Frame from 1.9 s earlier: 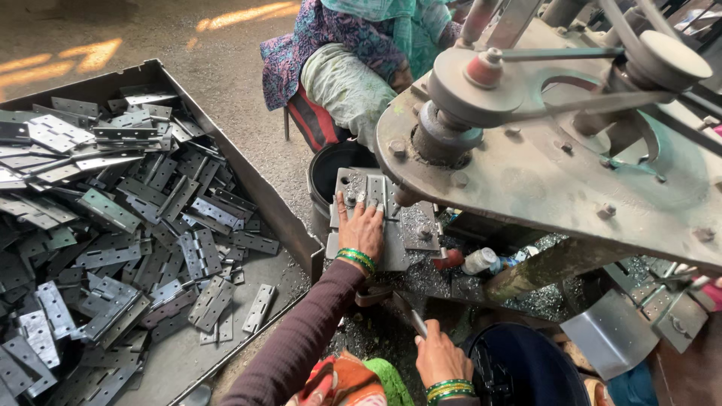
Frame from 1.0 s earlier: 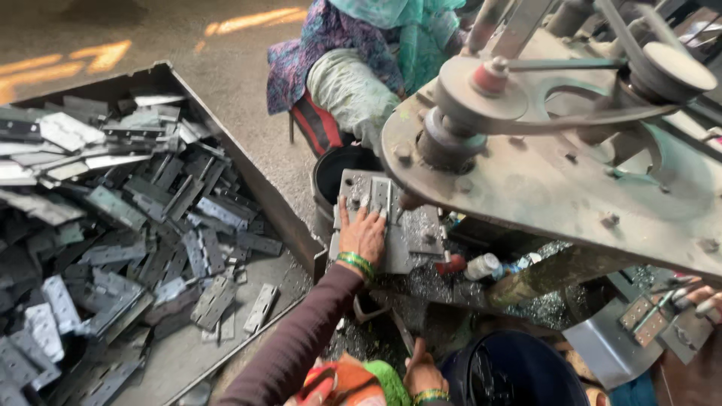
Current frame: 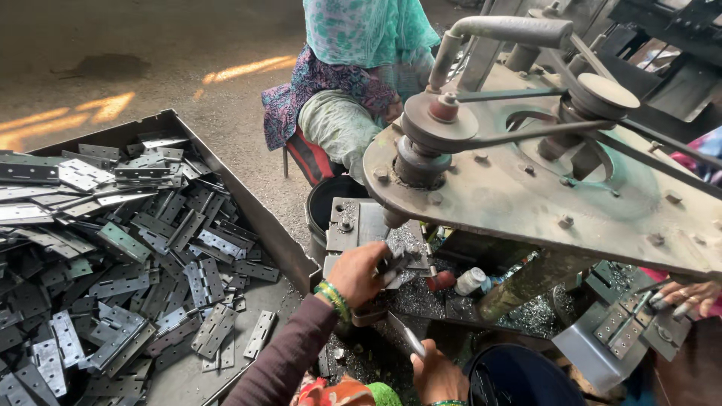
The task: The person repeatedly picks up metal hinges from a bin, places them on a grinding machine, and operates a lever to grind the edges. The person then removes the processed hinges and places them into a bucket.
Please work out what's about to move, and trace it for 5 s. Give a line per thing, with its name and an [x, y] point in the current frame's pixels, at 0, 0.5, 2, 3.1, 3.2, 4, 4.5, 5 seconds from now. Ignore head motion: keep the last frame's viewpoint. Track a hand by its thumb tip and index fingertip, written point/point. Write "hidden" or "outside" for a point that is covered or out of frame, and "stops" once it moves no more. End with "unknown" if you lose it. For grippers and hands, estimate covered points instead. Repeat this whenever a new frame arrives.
metal machine lever: [408, 336] [412, 339] [409, 348] [413, 343] [413, 347] [416, 338] [405, 358] [423, 345]
steel hinge: [395, 264] [384, 269] [377, 251] [374, 229] [375, 229] [376, 227] [375, 223] hidden
left hand: [382, 274]/[383, 259] [382, 293]/[372, 257] [381, 271]/[371, 247] [369, 250]/[370, 239] [369, 250]/[370, 239] [367, 245]/[370, 247] [370, 252]/[371, 245] [384, 273]/[377, 246]
right hand: [415, 360]/[426, 352] [413, 362]/[428, 347] [418, 369]/[428, 364] [420, 368]/[432, 363] [418, 369]/[430, 361] [421, 353]/[433, 351] [405, 380]/[418, 364] [426, 363]/[436, 350]

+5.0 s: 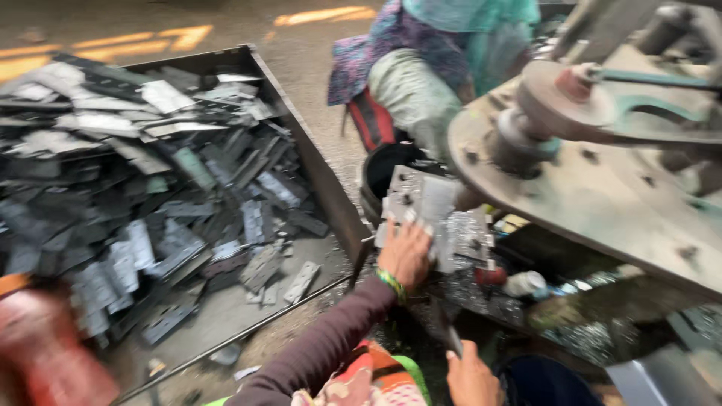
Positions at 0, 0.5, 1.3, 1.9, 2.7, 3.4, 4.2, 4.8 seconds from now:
metal machine lever: [451, 334] [452, 327] [448, 336] [443, 334] [446, 331] [439, 330] [431, 341] [430, 342]
steel hinge: [301, 282] [308, 275] [351, 279] [431, 249] [429, 242] [429, 232] [432, 213] [425, 201]
left hand: [430, 254]/[429, 226] [303, 292]/[298, 270] [338, 290]/[336, 270] [412, 261]/[422, 239] [424, 268]/[420, 234] [426, 249]/[424, 226] [421, 237]/[425, 215] [424, 228]/[424, 210]
right hand: [451, 352]/[463, 342] [455, 344]/[463, 334] [448, 356]/[459, 346] [441, 360]/[459, 350] [447, 354]/[461, 349] [442, 357]/[452, 354] [429, 362]/[446, 344] [429, 366]/[442, 354]

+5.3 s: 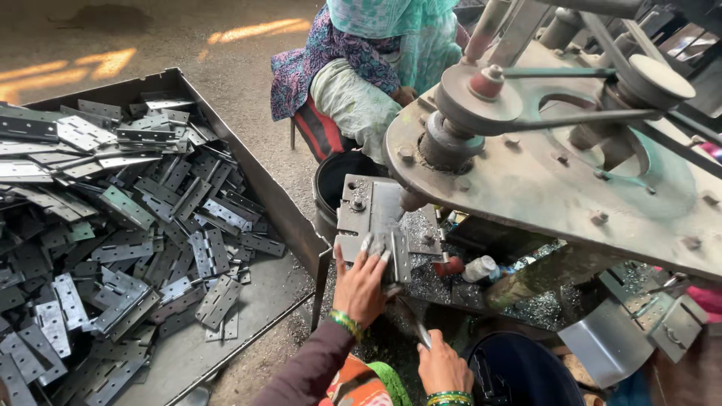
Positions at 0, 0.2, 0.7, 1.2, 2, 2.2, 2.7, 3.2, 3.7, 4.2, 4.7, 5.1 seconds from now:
metal machine lever: [420, 329] [420, 327] [417, 323] [422, 319] [410, 337] [408, 338] [411, 338] [407, 339] [412, 331] [420, 328] [409, 339] [423, 332]
steel hinge: [390, 257] [407, 269] [399, 240] [386, 240] [389, 240] [388, 239] [389, 230] [387, 232] [386, 218] [388, 210] [386, 205] hidden
left hand: [388, 291]/[384, 252] [384, 275]/[398, 264] [397, 267]/[399, 248] [392, 264]/[378, 234] [390, 262]/[381, 236] [385, 260]/[381, 238] [384, 249]/[383, 230] [378, 254]/[383, 231] [378, 239]/[381, 220] [382, 230]/[382, 221] [378, 241]/[382, 235] [384, 262]/[383, 237]
right hand: [419, 344]/[431, 338] [422, 344]/[433, 334] [419, 343]/[429, 332] [427, 340]/[440, 334] [416, 362]/[426, 349] [413, 365]/[424, 350] [416, 360]/[430, 339] [410, 362]/[422, 350] [421, 355]/[433, 350] [424, 354]/[436, 349] [416, 366]/[427, 348] [426, 351]/[437, 337]

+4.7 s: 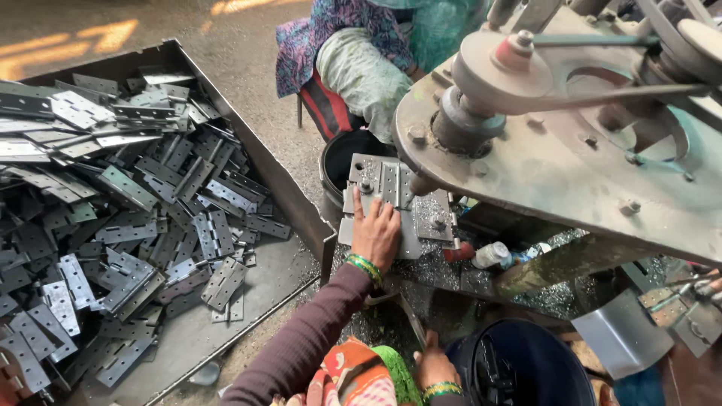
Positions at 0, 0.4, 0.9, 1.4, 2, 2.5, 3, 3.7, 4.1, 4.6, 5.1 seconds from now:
metal machine lever: [415, 323] [430, 316] [428, 305] [421, 313] [423, 318] [418, 310] [425, 314] stops
steel hinge: [223, 283] [223, 283] [229, 274] [239, 275] [398, 239] [398, 230] [405, 212] [403, 221] [402, 242] [405, 239] [399, 238]
left hand: [386, 225]/[390, 218] [391, 247]/[391, 220] [247, 292]/[225, 268] [240, 275]/[231, 266] [383, 245]/[380, 214] [400, 238]/[388, 211] [391, 253]/[383, 225] [408, 266]/[399, 224] [412, 277]/[393, 241] [413, 272]/[400, 232] [406, 275]/[384, 229]
right hand: [422, 349]/[433, 332] [433, 335]/[444, 321] [429, 315]/[439, 304] [427, 338]/[438, 324] [427, 339]/[437, 326] [424, 336]/[435, 325] [430, 337]/[441, 327] [429, 331]/[441, 322] [428, 329]/[440, 322] stops

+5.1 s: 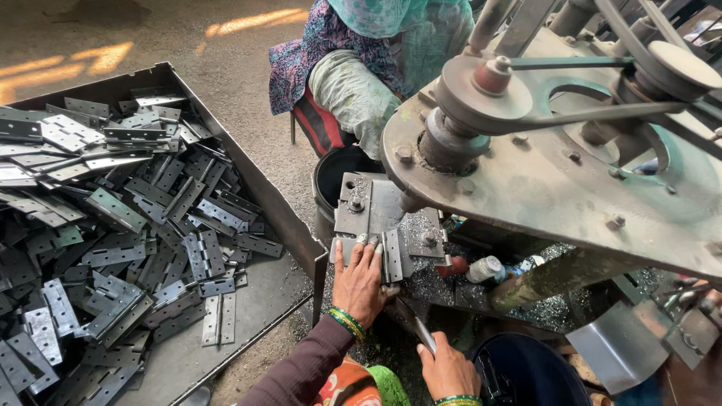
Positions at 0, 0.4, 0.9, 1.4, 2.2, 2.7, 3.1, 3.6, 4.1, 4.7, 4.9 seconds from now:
metal machine lever: [422, 330] [423, 333] [420, 320] [405, 340] [415, 324] [411, 333] [409, 334] [410, 336] [418, 324] [420, 328] [420, 330]
steel hinge: [390, 255] [390, 256] [389, 249] [382, 239] [385, 238] [388, 229] [386, 219] [386, 216] [386, 203] [388, 217] [393, 258]
left hand: [400, 291]/[376, 245] [390, 281]/[377, 250] [393, 276]/[381, 237] [378, 267]/[377, 238] [377, 263]/[379, 238] [377, 247]/[386, 221] [376, 243]/[380, 224] [379, 239]/[381, 219] [377, 226]/[380, 214] [399, 244]/[380, 207] [388, 294]/[385, 257]
right hand: [421, 347]/[433, 343] [423, 352]/[435, 346] [422, 339]/[437, 340] [409, 367]/[420, 354] [420, 349]/[431, 345] [417, 351]/[429, 342] [413, 356]/[429, 337] [415, 356]/[425, 348] [423, 347]/[434, 340] stops

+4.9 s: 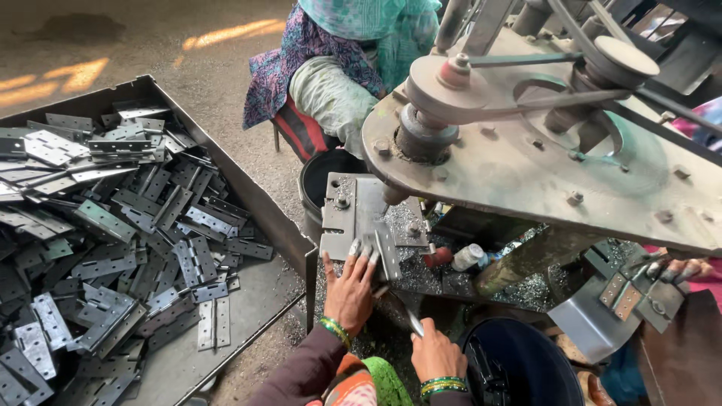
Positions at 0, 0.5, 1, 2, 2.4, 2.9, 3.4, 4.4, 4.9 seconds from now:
metal machine lever: [412, 320] [409, 314] [412, 315] [403, 333] [404, 328] [410, 320] [413, 317] [400, 334] [416, 326]
steel hinge: [381, 253] [384, 238] [377, 239] [373, 233] [376, 226] [373, 213] [374, 212] [372, 198] hidden
left hand: [379, 287]/[373, 252] [387, 243]/[373, 224] [383, 257]/[367, 228] [371, 254]/[365, 234] [366, 244]/[370, 226] [368, 238]/[368, 225] [364, 233]/[366, 227] [362, 229]/[367, 222] [381, 233]/[371, 208]
right hand: [414, 336]/[426, 331] [414, 335]/[424, 327] [416, 334]/[427, 329] [407, 356]/[418, 344] [412, 352]/[421, 344] [417, 345]/[428, 336] [419, 339]/[430, 333] [405, 358]/[414, 342] [420, 346]/[432, 333]

